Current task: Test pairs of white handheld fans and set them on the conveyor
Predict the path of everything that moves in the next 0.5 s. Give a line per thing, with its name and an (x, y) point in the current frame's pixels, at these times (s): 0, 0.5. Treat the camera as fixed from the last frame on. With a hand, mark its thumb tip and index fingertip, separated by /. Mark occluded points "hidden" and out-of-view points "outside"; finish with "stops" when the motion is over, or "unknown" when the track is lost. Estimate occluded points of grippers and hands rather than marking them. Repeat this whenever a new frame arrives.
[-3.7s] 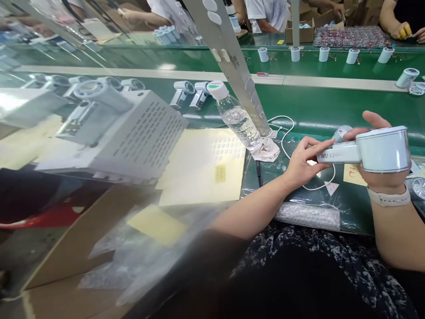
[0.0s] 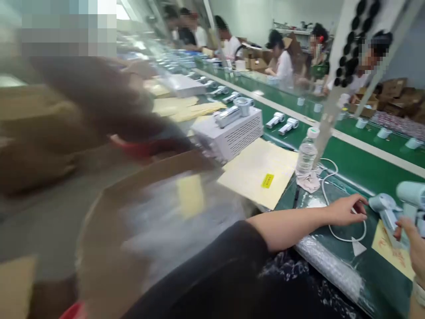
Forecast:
white handheld fan: (413, 202) outside
left hand: (365, 225)/(365, 209) (357, 228)/(361, 216)
right hand: (400, 220)/outside outside

